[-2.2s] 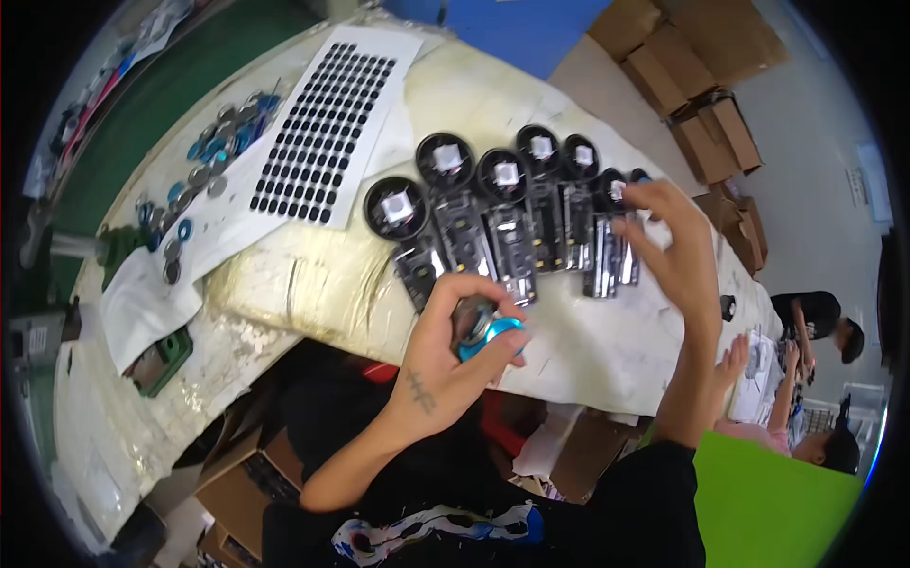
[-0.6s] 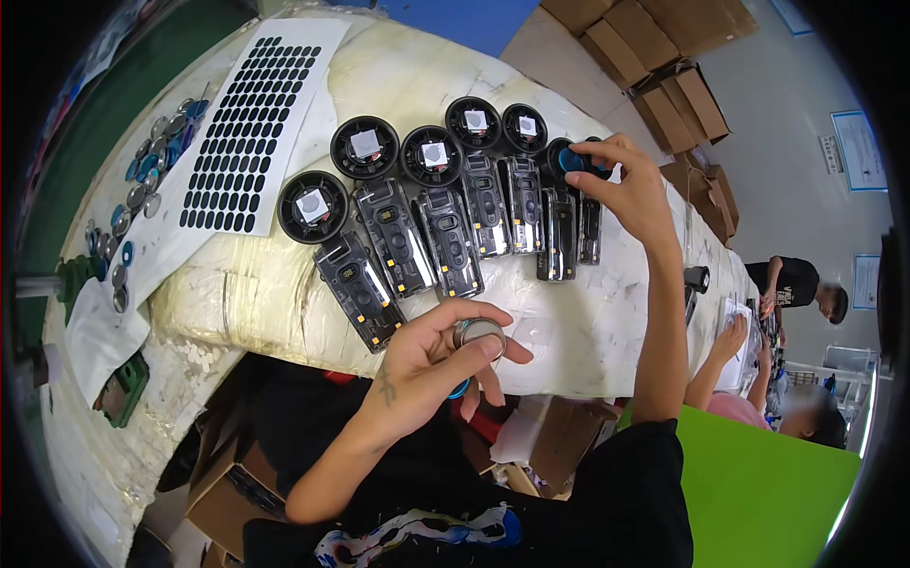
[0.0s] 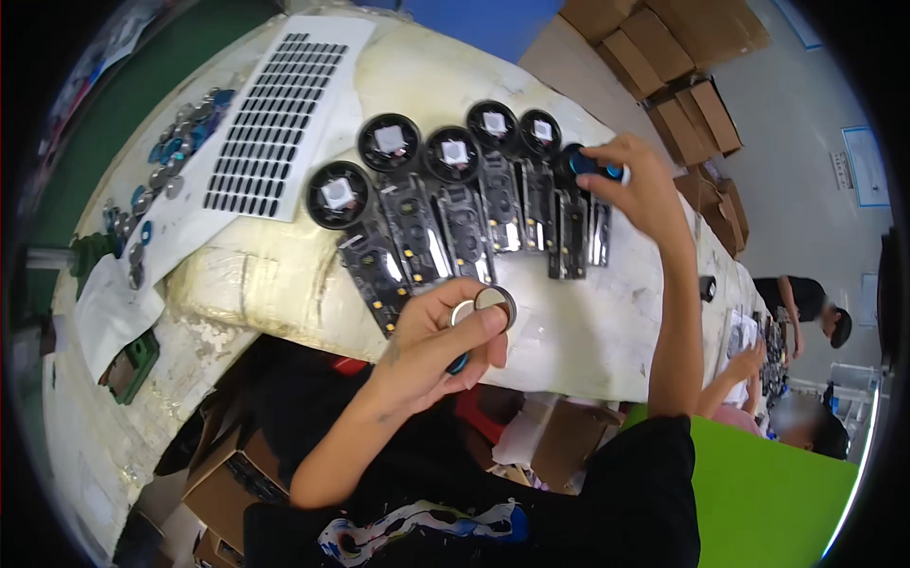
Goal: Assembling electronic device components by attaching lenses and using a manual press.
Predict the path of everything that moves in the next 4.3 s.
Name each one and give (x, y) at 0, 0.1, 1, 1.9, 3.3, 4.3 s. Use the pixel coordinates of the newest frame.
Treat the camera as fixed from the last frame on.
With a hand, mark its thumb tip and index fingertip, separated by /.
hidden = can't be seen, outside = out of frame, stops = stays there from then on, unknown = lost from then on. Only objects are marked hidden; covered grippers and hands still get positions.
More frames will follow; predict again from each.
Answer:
handful of blue metal caps: (476, 321) (468, 325) (459, 339) (464, 336) (420, 336) (310, 348)
round blue cap: hidden hidden (499, 301) (545, 132) stops
round blue cap: hidden hidden hidden hidden (495, 313) (507, 120)
left hand: (493, 314)/(503, 314) (485, 310)/(496, 320) (466, 294)/(503, 295) (481, 324)/(507, 303) (456, 311)/(447, 299) (317, 351)/(310, 311)
right hand: (589, 182)/(591, 156) (574, 230)/(573, 178) (511, 331)/(504, 282) (550, 146)/(549, 120) (517, 332)/(495, 278) (517, 134)/(519, 109)

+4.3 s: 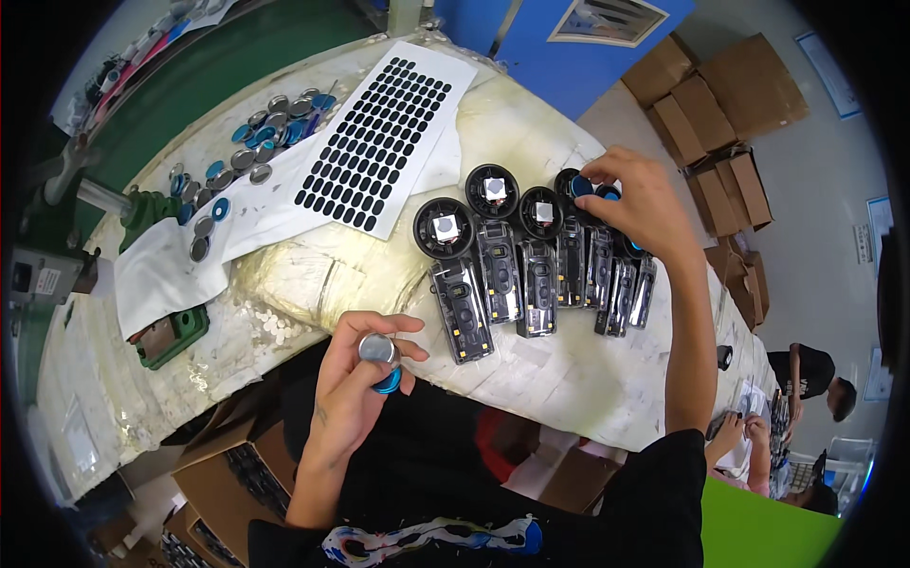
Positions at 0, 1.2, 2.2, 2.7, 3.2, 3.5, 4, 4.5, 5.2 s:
handful of blue metal caps: (380, 361) (419, 331) (455, 392) (466, 407) (398, 404) (402, 397) (406, 390) (411, 370) (419, 366)
round blue cap: hidden hidden hidden hidden (591, 221) (550, 223) (543, 217) (553, 217) (552, 221)
left hand: (385, 365)/(388, 327) (425, 329)/(433, 299) (466, 366)/(477, 293) (484, 371)/(502, 322) (407, 361)/(416, 325) (413, 356)/(419, 317) (420, 349)/(423, 311) (394, 315)/(437, 298) (445, 338)/(452, 307)
right hand: (588, 200)/(591, 178) (596, 196)/(593, 176) (476, 372)/(463, 337) (490, 383)/(483, 347) (587, 242)/(596, 208) (551, 239)/(555, 207) (551, 237)/(553, 208) (558, 238)/(560, 210) (471, 340)/(477, 327)

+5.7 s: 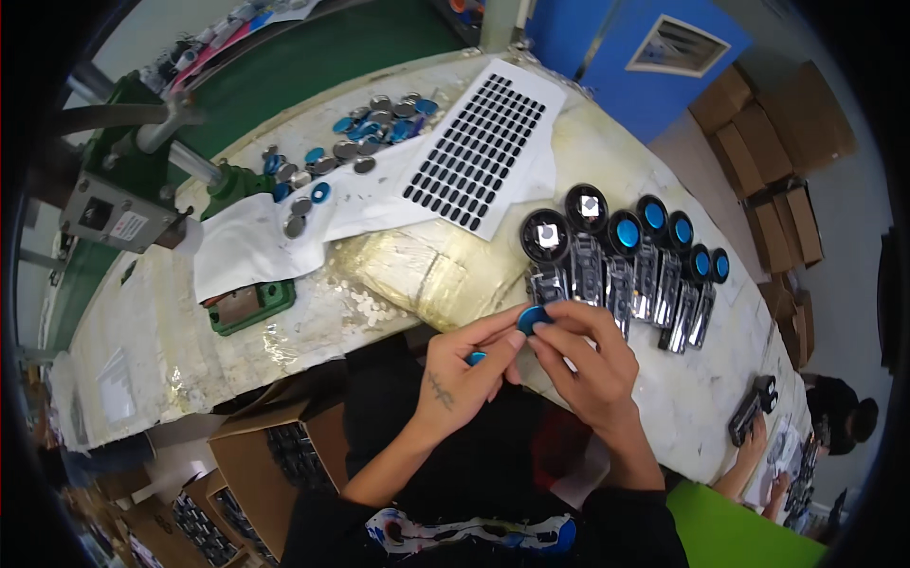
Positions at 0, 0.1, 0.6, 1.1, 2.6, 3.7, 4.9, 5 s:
black handheld fan body: (546, 270) (546, 270) (546, 270) (546, 270) (546, 270) (546, 270) (518, 286) (497, 293)
handful of blue metal caps: (476, 358) (472, 358) (492, 354) (492, 353) (504, 355) (400, 290) hidden hidden
round blue cap: (533, 319) (531, 320) (598, 214) (588, 208) stops
round blue cap: hidden hidden hidden hidden hidden (545, 239) (535, 234) (515, 235)
left hand: (517, 335)/(526, 305) (513, 339)/(520, 308) (533, 343)/(536, 300) (533, 344)/(533, 303) (474, 317)/(533, 272) (332, 258)/(404, 221) (535, 328)/(488, 259) (519, 336)/(474, 268)
right hand: (541, 340)/(543, 327) (536, 343)/(540, 327) (605, 235)/(612, 208) (599, 229)/(599, 208) (524, 371)/(514, 339) (556, 265)/(552, 244) (625, 243)/(622, 221) (620, 242)/(615, 218)

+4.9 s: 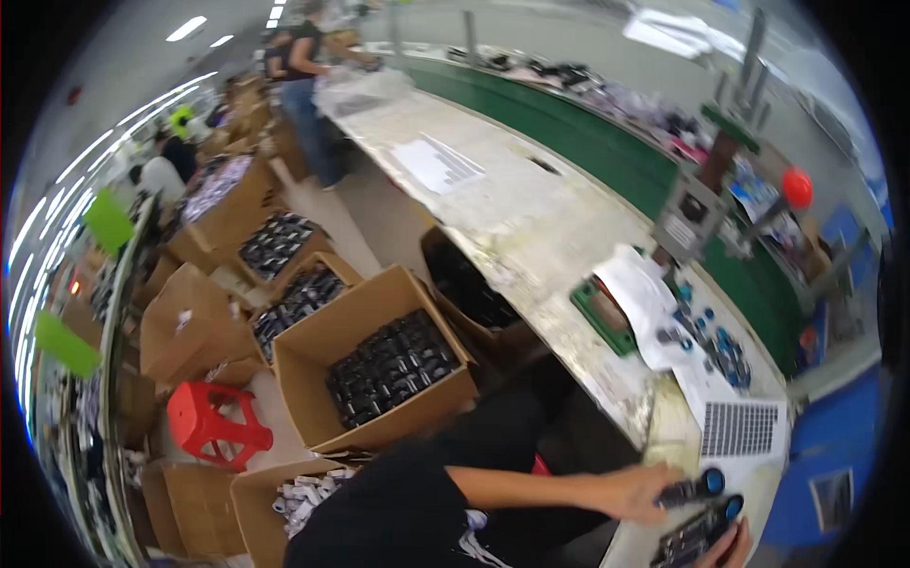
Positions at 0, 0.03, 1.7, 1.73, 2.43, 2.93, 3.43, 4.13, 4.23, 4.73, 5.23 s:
black handheld fan body: (691, 488) (688, 479) (628, 283) (631, 283) (618, 281) (627, 285) (629, 285) (625, 283) (630, 286) (566, 206) (582, 218)
press lever with red knob: (789, 196) (789, 196) (798, 210) (802, 208) (795, 199) (782, 200) (784, 260) (769, 220) (772, 212) (792, 177) hidden
round blue cap: (714, 481) (712, 469) (639, 269) (643, 269) (630, 265) (644, 270) (645, 270) (646, 270) (646, 270) (573, 196) (592, 199)
left hand: (654, 517)/(685, 465) (650, 510)/(679, 460) (618, 324)/(609, 282) (620, 325)/(612, 283) (617, 323)/(607, 287) (620, 317)/(606, 285) (619, 316)/(604, 284) (610, 312)/(598, 284) (611, 309)/(599, 292) (562, 234)/(550, 217) (648, 504)/(678, 470)
right hand: (731, 527)/(740, 520) (733, 523)/(743, 512) (797, 157)/(779, 176) (801, 157)/(781, 173) (797, 152)/(782, 177) (790, 164)/(779, 204) (750, 212)/(747, 245) (765, 173)/(759, 213) (786, 133)/(780, 173) (791, 128)/(776, 153) (774, 111)/(762, 121)

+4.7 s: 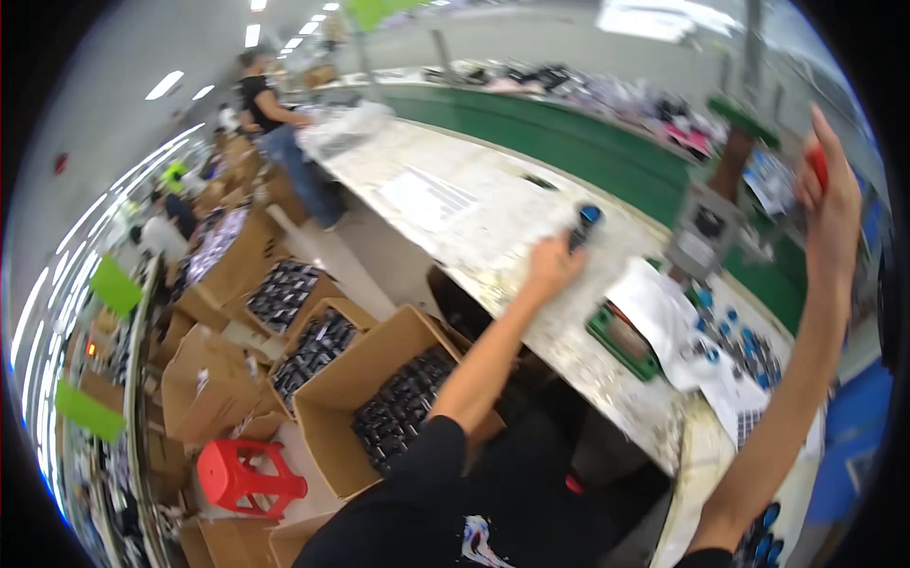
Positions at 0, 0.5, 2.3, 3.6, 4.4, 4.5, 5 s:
black handheld fan body: (760, 509) (760, 509) (648, 316) (603, 254) (592, 253) stops
press lever with red knob: (815, 170) hidden hidden (793, 215) (778, 231) stops
round blue cap: (781, 488) (781, 488) hidden (620, 229) (604, 227) stops
left hand: (581, 254)/(566, 237) (687, 523)/(716, 487) (632, 327)/(636, 331) (594, 259)/(599, 273) (693, 563)/(721, 526) outside/(750, 524) outside/(748, 526)
right hand: (815, 122)/(802, 152) (793, 103)/(780, 113) unknown

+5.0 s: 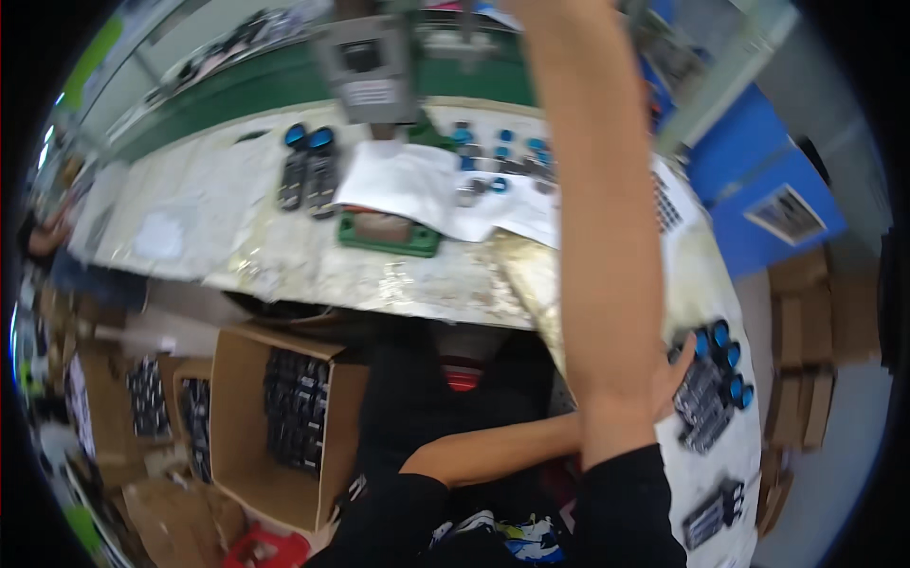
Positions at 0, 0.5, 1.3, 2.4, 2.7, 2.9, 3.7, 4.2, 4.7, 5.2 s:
black handheld fan body: (685, 366) (396, 227) (384, 193) (264, 171) (276, 168) stops
black handheld fan body: (704, 369) (704, 369) (704, 369) (704, 369) (704, 369) (704, 369) (403, 218) (381, 182) (382, 182) (347, 189)
press lever with red knob: outside outside (436, 43) outside outside outside (455, 17) (445, 35) (531, 7) outside
round blue cap: (721, 334) (721, 334) (721, 334) (721, 334) (721, 334) (721, 334) (411, 183) (391, 174) (370, 165) (352, 157)
round blue cap: (701, 344) (401, 193) hidden (265, 147) (277, 137) stops
left hand: (657, 393)/(673, 333) (402, 276)/(384, 234) (397, 229)/(374, 195) (268, 184)/(255, 170) (413, 253)/(409, 240) (655, 392)/(666, 363) (416, 263)/(418, 221) (395, 222)/(388, 183) (397, 222)/(388, 183) (359, 228)/(351, 188)

